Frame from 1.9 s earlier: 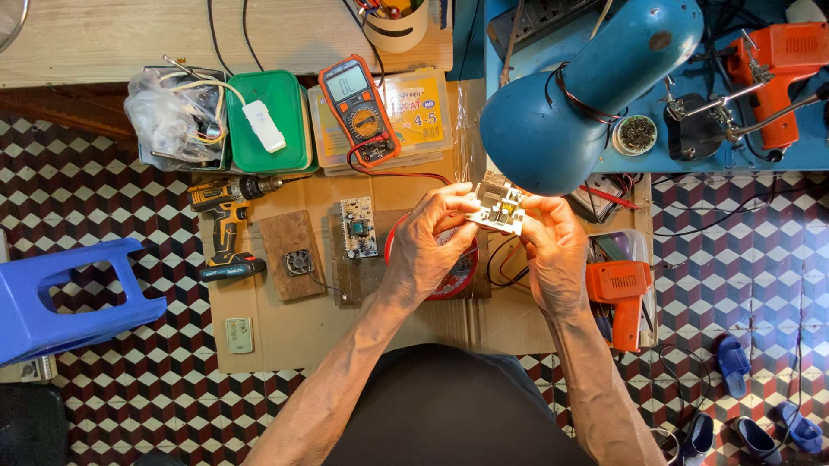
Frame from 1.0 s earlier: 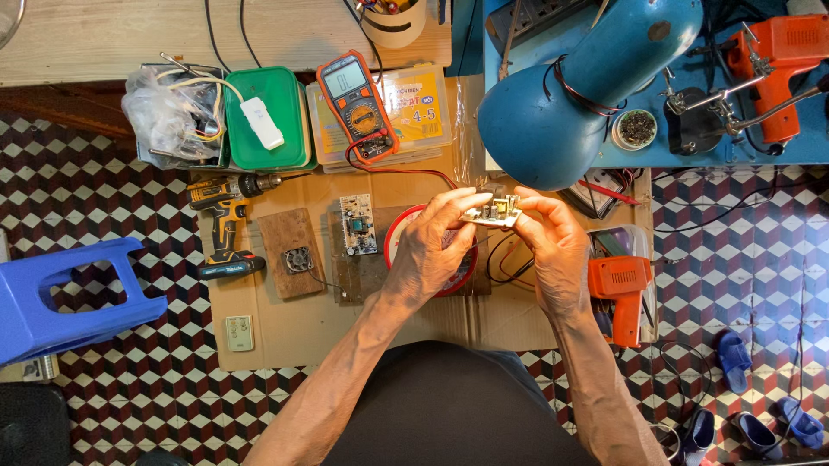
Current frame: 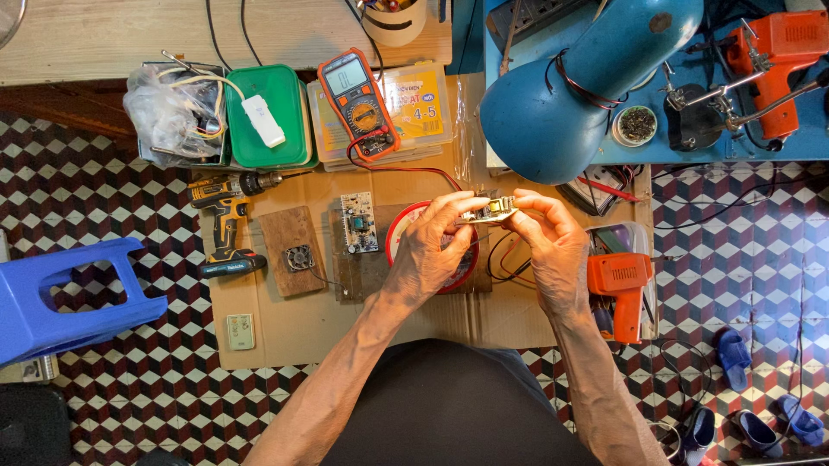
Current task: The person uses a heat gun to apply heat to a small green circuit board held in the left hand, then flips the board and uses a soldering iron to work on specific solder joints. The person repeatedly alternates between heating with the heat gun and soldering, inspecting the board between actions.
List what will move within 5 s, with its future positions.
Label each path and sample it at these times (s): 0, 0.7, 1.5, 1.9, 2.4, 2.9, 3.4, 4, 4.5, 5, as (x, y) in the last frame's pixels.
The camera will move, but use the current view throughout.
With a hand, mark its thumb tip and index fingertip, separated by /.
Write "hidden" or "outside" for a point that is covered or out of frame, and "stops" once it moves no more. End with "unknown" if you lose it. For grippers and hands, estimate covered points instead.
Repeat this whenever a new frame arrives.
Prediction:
small green circuit board: (488, 211) (487, 210) (487, 212) (487, 212) (484, 212) (490, 223) (494, 229) (499, 231) (508, 235) (507, 226)
left hand: (469, 227)/(484, 197) (469, 230)/(480, 197) (469, 230)/(482, 201) (467, 232)/(478, 201) (464, 230)/(476, 203) (468, 230)/(473, 204) (463, 227)/(476, 215) (503, 257)/(492, 221) (511, 266)/(501, 224) (485, 241)/(488, 211)
right hand: (518, 215)/(516, 201) (517, 214)/(516, 198) (517, 214)/(516, 198) (516, 215)/(515, 199) (514, 216)/(514, 201) (515, 210)/(513, 200) (520, 214)/(513, 210) (525, 224)/(512, 200) (539, 223)/(513, 189) (522, 228)/(531, 195)

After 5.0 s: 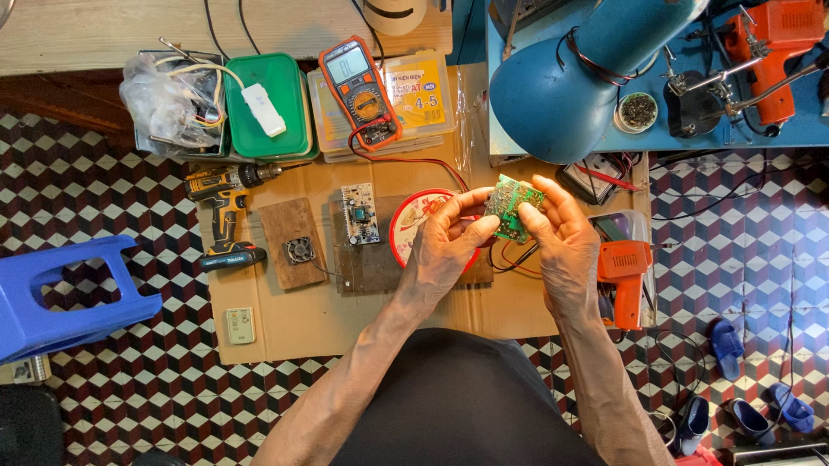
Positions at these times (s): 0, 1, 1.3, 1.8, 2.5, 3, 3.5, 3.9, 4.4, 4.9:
small green circuit board: (513, 208) (524, 211) (529, 210) (528, 205) (526, 203) (526, 206) (527, 216) (526, 220) (519, 218) (462, 217)
left hand: (492, 222)/(494, 194) (492, 204)/(502, 198) (504, 206)/(505, 196) (500, 221)/(505, 189) (493, 221)/(498, 190) (493, 225)/(502, 191) (495, 224)/(497, 200) (494, 221)/(499, 211) (485, 211)/(501, 209) (439, 217)/(454, 206)
right hand: (527, 210)/(536, 178) (534, 210)/(548, 182) (539, 210)/(556, 178) (538, 227)/(557, 209) (536, 221)/(557, 194) (539, 229)/(559, 206) (538, 220)/(559, 190) (536, 215)/(555, 183) (529, 210)/(545, 178) (620, 281)/(661, 272)

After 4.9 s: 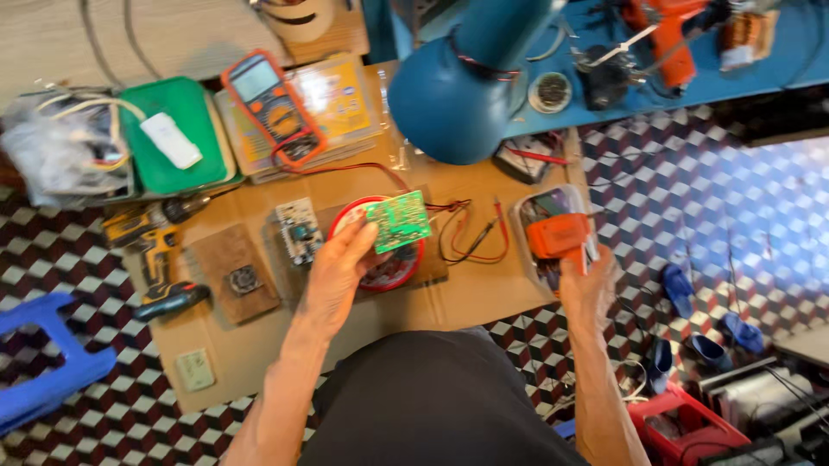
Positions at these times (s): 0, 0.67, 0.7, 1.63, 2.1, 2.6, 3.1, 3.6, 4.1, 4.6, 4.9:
small green circuit board: (395, 221) (395, 248) (393, 248) (362, 254) (370, 255) (381, 253) (382, 254) (387, 256) (398, 270) (391, 269) (381, 263)
orange soldering gun: (561, 238) (566, 247) (567, 248) (560, 273) (503, 293) (505, 297) (504, 297) (526, 306) (621, 176) (593, 172) (586, 177)
left hand: (370, 226)/(387, 212) (364, 256)/(378, 243) (364, 257)/(378, 244) (333, 267)/(348, 256) (342, 268)/(356, 258) (353, 262)/(367, 248) (354, 264)/(368, 252) (359, 266)/(373, 251) (369, 280)/(382, 268) (363, 280)/(374, 266) (352, 275)/(364, 262)
right hand: (565, 255)/(601, 240) (561, 271)/(593, 247) (565, 274)/(596, 249) (536, 281)/(522, 283) (484, 288)/(481, 285) (491, 288)/(485, 285) (492, 288)/(482, 287) (510, 304)/(501, 296) (569, 179)/(569, 188) (553, 182)/(565, 167) (560, 197)/(556, 173)

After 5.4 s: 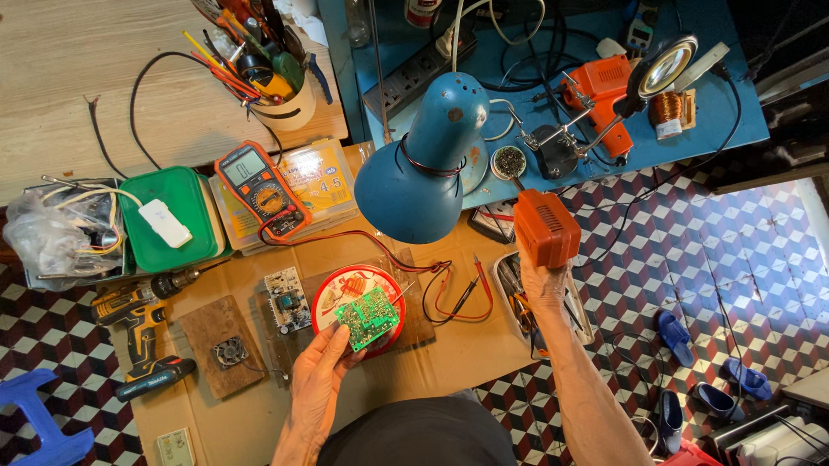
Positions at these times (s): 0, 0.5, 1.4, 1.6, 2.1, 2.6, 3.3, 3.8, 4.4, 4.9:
small green circuit board: (367, 318) (366, 318) (366, 320) (367, 319) (367, 313) (361, 314) (373, 295) (380, 300) (395, 304) (399, 288)
orange soldering gun: (547, 229) (545, 227) (544, 224) (543, 223) (557, 219) (562, 214) (473, 311) (503, 321) (540, 326) (529, 331)
left hand: (340, 331)/(355, 320) (339, 332)/(353, 320) (339, 334)/(352, 321) (341, 332)/(354, 320) (339, 329)/(354, 319) (338, 325)/(353, 313) (350, 316)/(363, 299) (359, 323)/(361, 299) (373, 334)/(374, 310) (377, 311)/(384, 291)
right hand: (527, 248)/(525, 230) (522, 243)/(527, 231) (518, 238)/(531, 228) (519, 236)/(530, 227) (523, 226)/(542, 208) (530, 223)/(555, 204) (443, 340)/(441, 331) (461, 345)/(459, 330) (493, 346)/(493, 320) (483, 349)/(481, 333)

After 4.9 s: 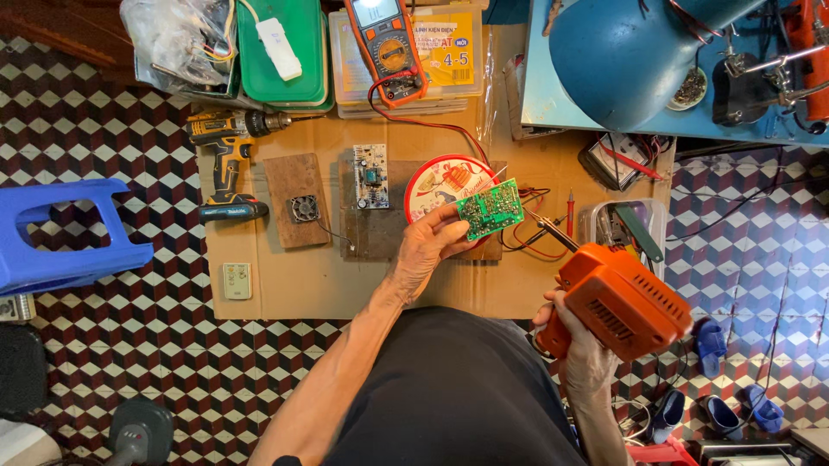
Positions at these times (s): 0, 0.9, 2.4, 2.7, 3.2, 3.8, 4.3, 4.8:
orange soldering gun: (622, 302) (573, 271) stops
right hand: (560, 302)/(562, 285) (522, 292)/(520, 276) (517, 286)/(526, 268) (520, 283)/(530, 266) (521, 283)/(532, 264) (520, 283)/(524, 271) stops

